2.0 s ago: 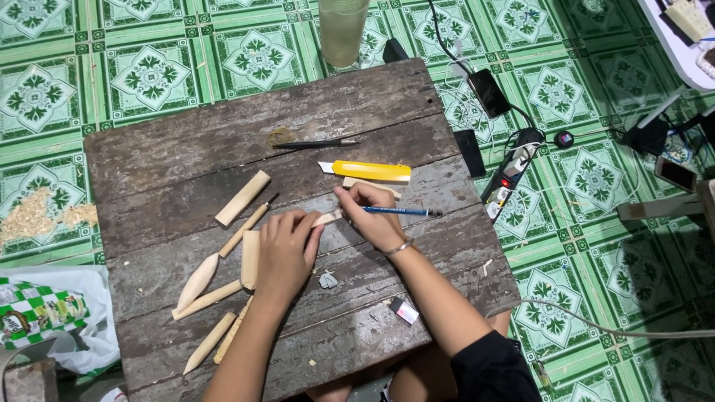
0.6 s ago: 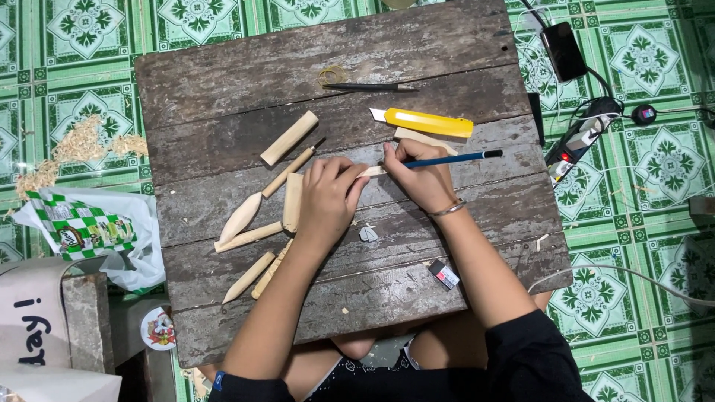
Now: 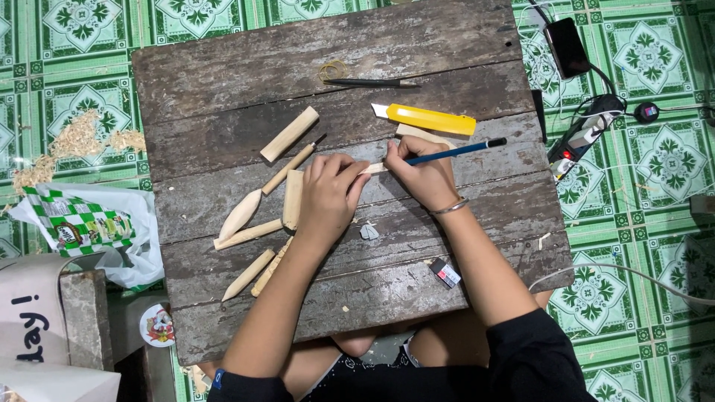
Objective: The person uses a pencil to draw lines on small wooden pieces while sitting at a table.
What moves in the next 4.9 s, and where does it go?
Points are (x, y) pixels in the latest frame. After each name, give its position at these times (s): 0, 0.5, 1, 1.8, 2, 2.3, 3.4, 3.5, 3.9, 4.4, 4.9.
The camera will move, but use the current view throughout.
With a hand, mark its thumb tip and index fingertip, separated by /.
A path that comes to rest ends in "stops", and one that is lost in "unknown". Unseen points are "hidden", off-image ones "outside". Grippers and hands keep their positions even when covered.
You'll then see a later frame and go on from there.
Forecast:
blue pencil: (449, 153) (450, 152) (449, 155) (451, 157) (451, 157) (451, 155) (454, 155) (454, 151) (453, 153) (450, 152) (458, 168)
right hand: (388, 142)/(398, 166) (389, 144)/(399, 167) (387, 145)/(399, 167) (390, 143)/(399, 166) (390, 143)/(400, 166) (390, 143)/(399, 167) (396, 142)/(403, 165) (393, 144)/(401, 167) (391, 143)/(400, 166) (387, 145)/(399, 168) (384, 143)/(399, 147)

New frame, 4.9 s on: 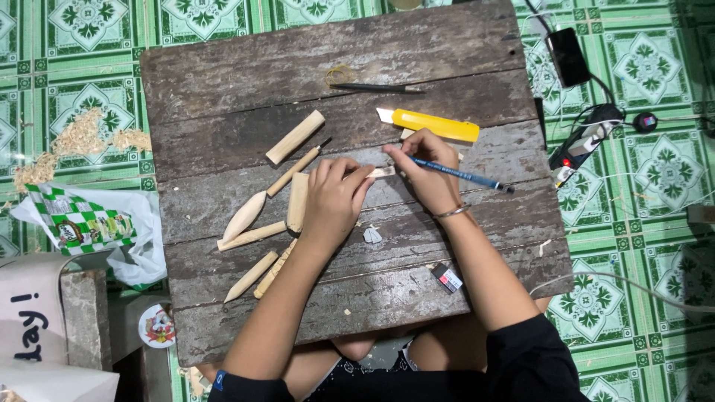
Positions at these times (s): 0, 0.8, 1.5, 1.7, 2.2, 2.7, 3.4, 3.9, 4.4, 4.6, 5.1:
blue pencil: (458, 173) (446, 181) (446, 183) (447, 184) (463, 166) (463, 163) (463, 163) (464, 165) (465, 161) stops
left hand: (373, 181)/(370, 172) (373, 179)/(369, 170) (368, 179)/(366, 170) (368, 178)/(367, 170) (369, 180)/(369, 174) (369, 179)/(369, 173) (369, 179)/(369, 174) (369, 180)/(368, 174) (370, 180)/(369, 174) (371, 186)/(367, 159) (385, 362)/(389, 349)
right hand: (386, 147)/(401, 152) (395, 148)/(405, 154) (404, 137)/(406, 149) (395, 143)/(394, 144) (402, 147)/(412, 169) (405, 147)/(412, 169) (405, 146)/(410, 169) (405, 146)/(410, 169) (410, 145)/(414, 167) (415, 139)/(419, 160) (416, 143)/(431, 167)

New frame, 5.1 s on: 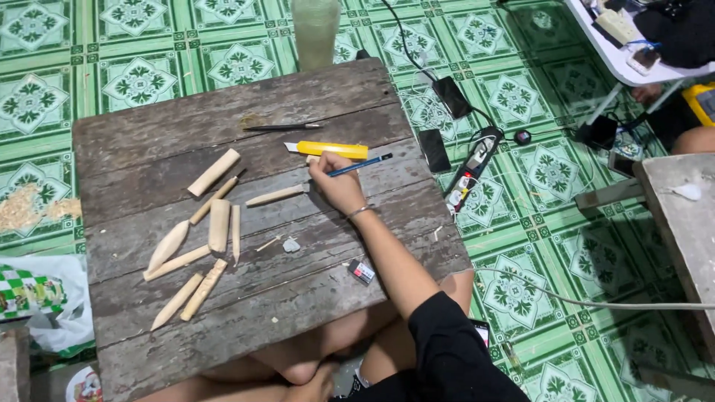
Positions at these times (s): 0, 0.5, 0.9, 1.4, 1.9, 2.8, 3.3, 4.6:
blue pencil: (353, 168) (353, 168) (347, 169) (363, 172) outside (500, 336) (499, 335) (495, 339)
right hand: (308, 161)/(323, 177) (310, 163)/(324, 177) (306, 165)/(318, 179) (320, 153)/(326, 172) outside (485, 340)/(486, 341) (486, 336)/(487, 342) (479, 333)/(486, 344)

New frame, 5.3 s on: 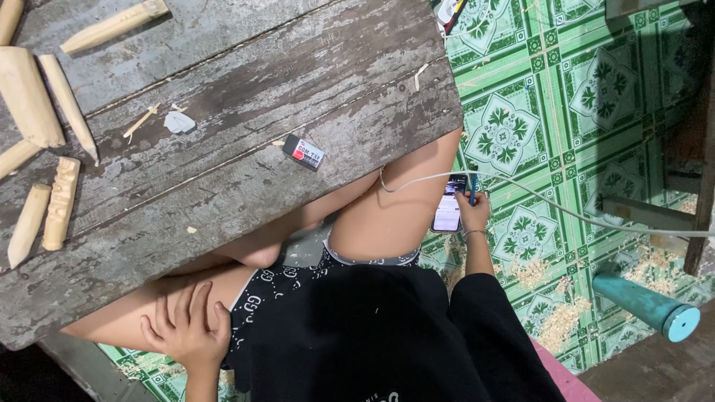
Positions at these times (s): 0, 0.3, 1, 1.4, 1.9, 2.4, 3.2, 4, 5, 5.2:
blue pencil: (474, 185) (483, 187) (546, 222) (388, 328) outside outside outside outside (381, 313) (478, 250)
small flat-tipped wooden stick: (114, 26) (114, 26) (114, 26) (114, 26) (136, 26) (162, 24) (167, 26) (167, 25) (170, 24) (154, 15)
left hand: (213, 300)/(206, 286) (213, 301)/(206, 286) (212, 324)/(202, 309) (152, 260)/(143, 238) (119, 60)/(97, 18) (132, 25)/(131, 13) (117, 24)/(121, 14) (114, 19)/(119, 13) (144, 27)/(137, 9) (139, 15)/(134, 1)
right hand: (458, 191)/(466, 195) (473, 191)/(477, 201) (501, 223)/(488, 224) (342, 308)/(309, 279) outside outside outside outside (303, 297)/(311, 280) (473, 235)/(473, 237)

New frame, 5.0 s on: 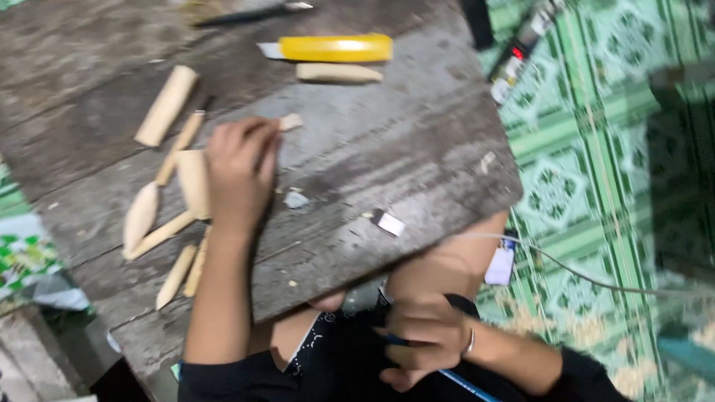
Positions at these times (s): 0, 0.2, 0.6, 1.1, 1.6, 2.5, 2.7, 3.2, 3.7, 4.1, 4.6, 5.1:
blue pencil: (456, 379) (526, 310) (503, 310) (534, 267) (408, 359) (305, 71) (337, 145) (367, 95) (362, 103) (360, 100) (360, 97) (363, 101)
left hand: (277, 140)/(275, 128) (275, 132)/(274, 123) (276, 131)/(279, 126) (268, 131)/(271, 127) (271, 143)/(267, 126) (270, 148)/(260, 134) (266, 148)/(261, 135) (264, 141)/(262, 137) (258, 137)/(259, 131) (259, 138)/(260, 136) (257, 140)/(257, 142) (261, 144)/(257, 143)
right hand: (384, 358)/(391, 342) (520, 294)/(520, 296) (481, 289)/(482, 293) (519, 237)/(520, 235) (388, 338)/(367, 320) (202, 11)/(205, 8) (266, 100)/(265, 105) (289, 88)/(308, 115) stops

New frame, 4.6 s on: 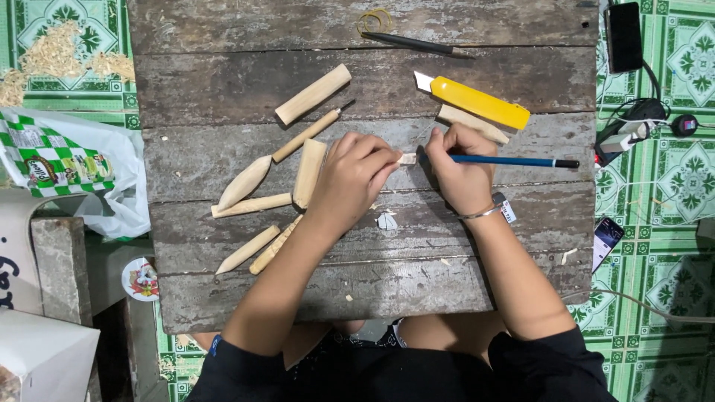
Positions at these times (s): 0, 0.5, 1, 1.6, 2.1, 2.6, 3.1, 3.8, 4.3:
small flat-tipped wooden stick: (401, 160) (401, 162) (391, 164) (388, 169) (389, 168) (389, 167) (390, 166) (390, 167) (395, 169)
left hand: (397, 163)/(396, 165) (396, 167)/(395, 166) (392, 174)/(399, 165) (392, 178)/(401, 168) (392, 176)/(400, 169) (393, 176)/(400, 169) (392, 177)/(400, 170) (393, 178)/(400, 170) (400, 176)/(409, 168)

